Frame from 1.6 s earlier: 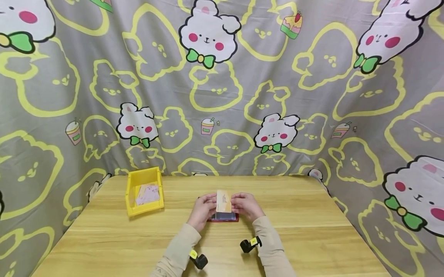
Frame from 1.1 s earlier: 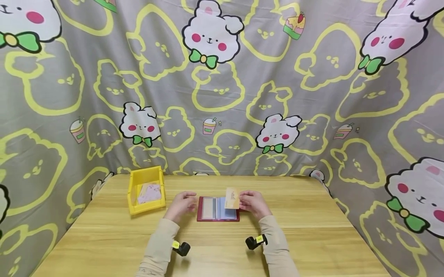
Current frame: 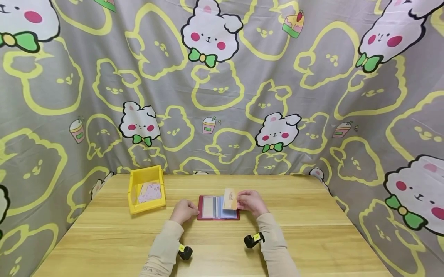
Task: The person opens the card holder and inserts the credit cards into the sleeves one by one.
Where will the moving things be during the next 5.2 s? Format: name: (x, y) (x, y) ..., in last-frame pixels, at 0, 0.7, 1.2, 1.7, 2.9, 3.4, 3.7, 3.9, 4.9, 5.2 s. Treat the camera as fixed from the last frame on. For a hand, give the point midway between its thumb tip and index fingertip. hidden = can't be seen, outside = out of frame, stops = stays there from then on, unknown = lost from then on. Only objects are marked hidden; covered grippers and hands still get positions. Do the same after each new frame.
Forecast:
orange credit card: (230, 199) (227, 202) (227, 202) (225, 202) (219, 206) (214, 206) (211, 206) stops
right hand: (237, 199) (233, 202) (233, 202) (232, 202) (227, 206) (221, 207) (218, 207) (217, 207) (246, 197) (251, 203)

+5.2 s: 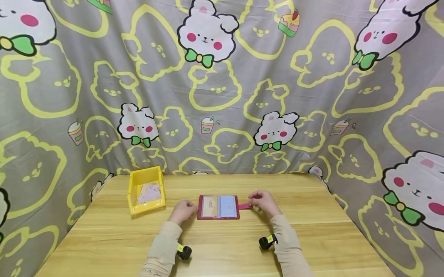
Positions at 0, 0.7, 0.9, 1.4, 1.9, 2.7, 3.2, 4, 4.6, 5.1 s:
pale pink credit card: (150, 192) (150, 192) (150, 192) (150, 192) (153, 193) (153, 191) (152, 191) (153, 189) (151, 186) (145, 177)
left hand: (195, 211) (183, 193) (171, 186) (153, 184) (150, 184) (144, 180) (143, 179) (146, 187) (143, 183) (136, 177)

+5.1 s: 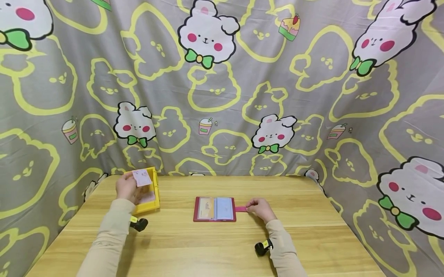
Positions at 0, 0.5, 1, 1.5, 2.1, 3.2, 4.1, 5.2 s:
pale pink credit card: (142, 178) (149, 173) (173, 176) (196, 193) (206, 204) (210, 206) (211, 208) (220, 208)
left hand: (131, 178) (139, 174) (163, 176) (187, 193) (199, 202) (204, 205) (205, 207) (214, 205)

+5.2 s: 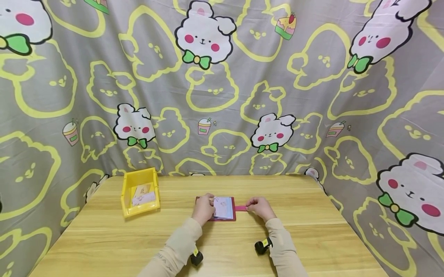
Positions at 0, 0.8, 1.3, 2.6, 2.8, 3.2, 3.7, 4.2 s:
pale pink credit card: (219, 207) (223, 207) (222, 206) (204, 208) stops
left hand: (213, 204) (220, 217) (221, 220) (193, 213) (186, 214) (165, 202) (148, 189) (147, 191)

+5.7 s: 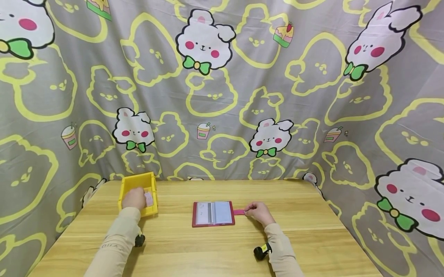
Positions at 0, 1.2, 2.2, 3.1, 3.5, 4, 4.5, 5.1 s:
pale pink credit card: (148, 199) (137, 189) (173, 192) (199, 202) (208, 204) (217, 208) (218, 208) (225, 204)
left hand: (142, 197) (129, 184) (165, 187) (193, 199) (202, 202) (210, 207) (209, 206) (193, 215)
right hand: (246, 214) (246, 214) (247, 214) (247, 205) (235, 203) (224, 211) (225, 211) (231, 207)

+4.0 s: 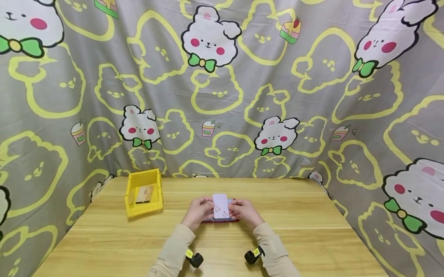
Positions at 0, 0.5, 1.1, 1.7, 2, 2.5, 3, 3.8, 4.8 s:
pale pink credit card: (221, 205) (222, 206) (229, 202) (228, 203) (226, 204) (222, 206) (220, 208) (217, 208) (210, 208)
left hand: (214, 204) (213, 203) (197, 212) stops
right hand: (228, 209) (229, 209) (236, 205) (235, 206) (233, 207) (228, 210) (226, 211) (224, 210) (217, 211)

